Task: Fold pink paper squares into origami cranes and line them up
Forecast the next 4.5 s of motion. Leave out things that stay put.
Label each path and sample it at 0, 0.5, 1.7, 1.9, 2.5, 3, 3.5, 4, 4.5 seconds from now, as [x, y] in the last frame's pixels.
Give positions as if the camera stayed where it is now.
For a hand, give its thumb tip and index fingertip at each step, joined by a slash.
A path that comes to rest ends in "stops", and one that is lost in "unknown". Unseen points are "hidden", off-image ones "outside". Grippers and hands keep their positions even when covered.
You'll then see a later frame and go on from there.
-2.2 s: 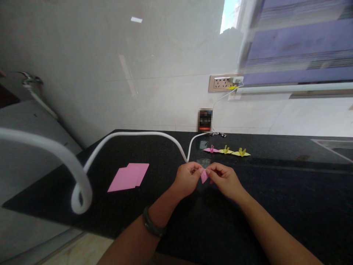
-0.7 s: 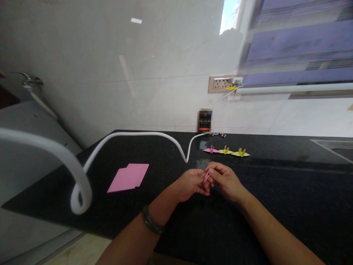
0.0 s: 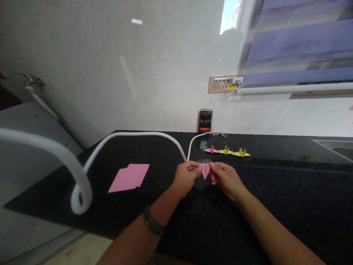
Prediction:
partly folded pink origami paper: [205, 170] [204, 172] [206, 177] [206, 174] stops
right hand: [211, 165]/[210, 172] [208, 170]/[206, 172] [209, 172]/[208, 170] [211, 170]/[210, 169] [211, 171]/[207, 171] [212, 168]/[207, 166] [208, 172]/[203, 172] [208, 172]/[206, 175] [209, 172]/[207, 176]

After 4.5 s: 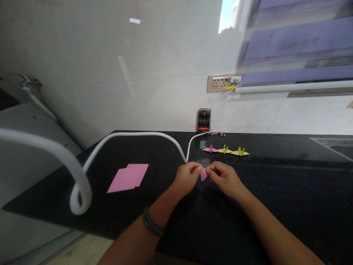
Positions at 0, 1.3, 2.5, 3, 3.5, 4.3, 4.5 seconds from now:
partly folded pink origami paper: [203, 174] [204, 176] [205, 169] [205, 166] [199, 169] [201, 169] [201, 166]
left hand: [201, 169]/[204, 170] [203, 169]/[203, 171] [205, 168]/[207, 171] [204, 168]/[204, 170] [193, 159]/[195, 166] [202, 167]/[202, 165] [204, 170]/[203, 164]
right hand: [208, 171]/[206, 175] [207, 170]/[207, 175] [211, 165]/[209, 174] [211, 166]/[208, 160] [203, 176]/[202, 166] [208, 167]/[207, 169] [207, 168]/[206, 170]

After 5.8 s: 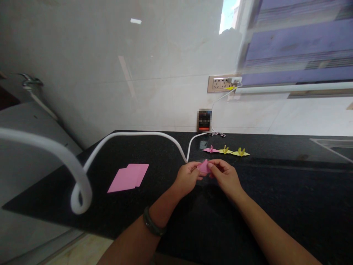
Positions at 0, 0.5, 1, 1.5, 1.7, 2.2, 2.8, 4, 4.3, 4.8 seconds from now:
partly folded pink origami paper: [204, 168] [203, 171] [204, 172] [204, 173] [204, 173] [207, 168] stops
left hand: [201, 168]/[205, 165] [199, 167]/[203, 167] [199, 168]/[203, 167] [199, 168]/[203, 169] [199, 169]/[203, 168] [206, 175]/[206, 169] [205, 174]/[207, 175] [205, 170]/[207, 175] stops
right hand: [210, 165]/[208, 165] [210, 167]/[206, 169] [210, 167]/[206, 171] [210, 167]/[206, 171] [210, 167]/[206, 168] [213, 166]/[210, 165] [214, 169]/[209, 166] [208, 172]/[207, 163] stops

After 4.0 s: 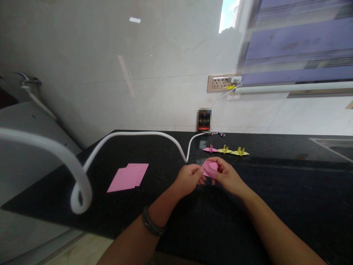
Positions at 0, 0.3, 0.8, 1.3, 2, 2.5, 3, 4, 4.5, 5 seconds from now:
partly folded pink origami paper: [210, 169] [209, 169] [209, 170] [211, 171] [209, 173] [210, 174] [209, 173] [208, 176] [208, 178] [206, 173]
right hand: [208, 172]/[207, 162] [208, 172]/[206, 164] [208, 172]/[206, 165] [208, 171]/[206, 164] [209, 175]/[206, 166] [207, 173]/[206, 164] [207, 171]/[206, 172] [207, 168]/[206, 169] stops

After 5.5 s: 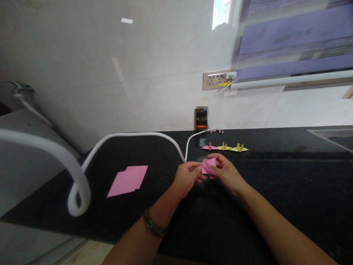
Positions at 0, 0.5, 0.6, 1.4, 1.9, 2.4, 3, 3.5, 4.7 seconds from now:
partly folded pink origami paper: [208, 166] [208, 171] [208, 172] [207, 176] [209, 174] [210, 175] [207, 175] [205, 170] [205, 176]
left hand: [204, 167]/[205, 166] [203, 168]/[204, 168] [204, 169]/[206, 170] [203, 171]/[204, 172] [205, 171]/[205, 172] [208, 172]/[208, 174] [206, 170]/[207, 173] [204, 168]/[205, 167] [204, 172]/[205, 174]
right hand: [208, 167]/[207, 157] [211, 168]/[204, 163] [211, 168]/[204, 166] [211, 170]/[204, 172] [212, 169]/[204, 165] [213, 168]/[206, 166] [211, 170]/[206, 170] [209, 170]/[204, 168] [208, 166]/[206, 173]

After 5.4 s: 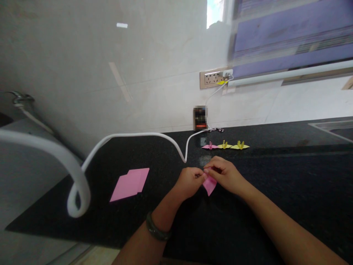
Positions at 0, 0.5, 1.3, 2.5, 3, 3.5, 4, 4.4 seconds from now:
partly folded pink origami paper: [209, 183] [207, 160] [196, 163] [201, 166] stops
left hand: [207, 175]/[207, 180] [199, 162]/[195, 153] [202, 165]/[200, 157] [203, 170]/[201, 161] [207, 170]/[204, 164] [209, 174]/[207, 165] [209, 170]/[208, 167] [207, 169]/[208, 168]
right hand: [208, 171]/[204, 169] [213, 159]/[212, 162] [201, 174]/[202, 175] [209, 167]/[209, 165] [208, 168]/[208, 170] stops

